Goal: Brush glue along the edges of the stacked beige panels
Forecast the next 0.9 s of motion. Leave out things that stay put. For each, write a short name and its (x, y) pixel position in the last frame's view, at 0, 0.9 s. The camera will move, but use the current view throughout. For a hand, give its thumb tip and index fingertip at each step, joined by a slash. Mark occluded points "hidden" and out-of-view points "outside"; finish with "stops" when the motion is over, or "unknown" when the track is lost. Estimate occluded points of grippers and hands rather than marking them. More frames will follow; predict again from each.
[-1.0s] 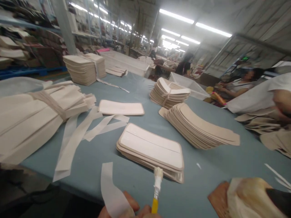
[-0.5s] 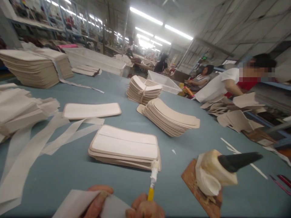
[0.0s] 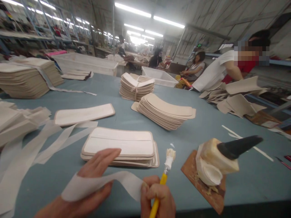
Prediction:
yellow-handled glue brush: (164, 179) (191, 148)
translucent white fabric strip: (104, 181) (133, 141)
left hand: (112, 176)/(120, 153) (134, 136)/(129, 137)
right hand: (146, 184)/(146, 202) (176, 140)/(180, 146)

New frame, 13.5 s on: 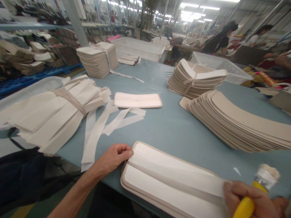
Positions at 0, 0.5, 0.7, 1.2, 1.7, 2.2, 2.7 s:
translucent white fabric strip: (177, 173) (175, 175) (174, 176) (174, 173) (173, 173) (172, 174) (171, 175)
left hand: (136, 152)/(129, 160) (131, 152)/(125, 166) (131, 163)/(128, 171) (131, 164)/(128, 170) (132, 158)/(127, 167) (132, 157)/(126, 166) (129, 150)/(122, 167)

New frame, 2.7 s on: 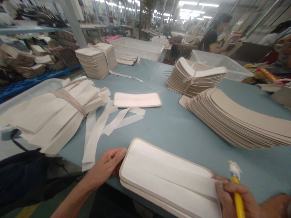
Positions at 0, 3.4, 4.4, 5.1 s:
yellow-handled glue brush: (237, 190) (224, 191) outside (171, 193)
translucent white fabric strip: (170, 173) (158, 164) (162, 167) (164, 170)
stack of white-faced beige panels: (169, 179) (169, 176) (176, 179) (170, 177)
right hand: (217, 186)/(221, 188) (216, 191)/(211, 194) (207, 205)/(206, 210) (159, 188)/(157, 193)

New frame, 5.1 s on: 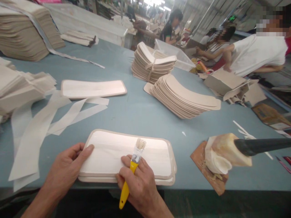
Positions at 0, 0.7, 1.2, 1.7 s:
yellow-handled glue brush: (132, 171) (150, 170) (154, 173) (154, 172)
stack of white-faced beige panels: (126, 157) (129, 158) (133, 159) (132, 158)
left hand: (95, 145)/(91, 156) (95, 145)/(90, 152) (102, 165)/(107, 153) (121, 178)/(122, 159)
right hand: (120, 172)/(118, 176) (139, 170)/(138, 174) (143, 173)/(143, 176) (143, 172)/(143, 176)

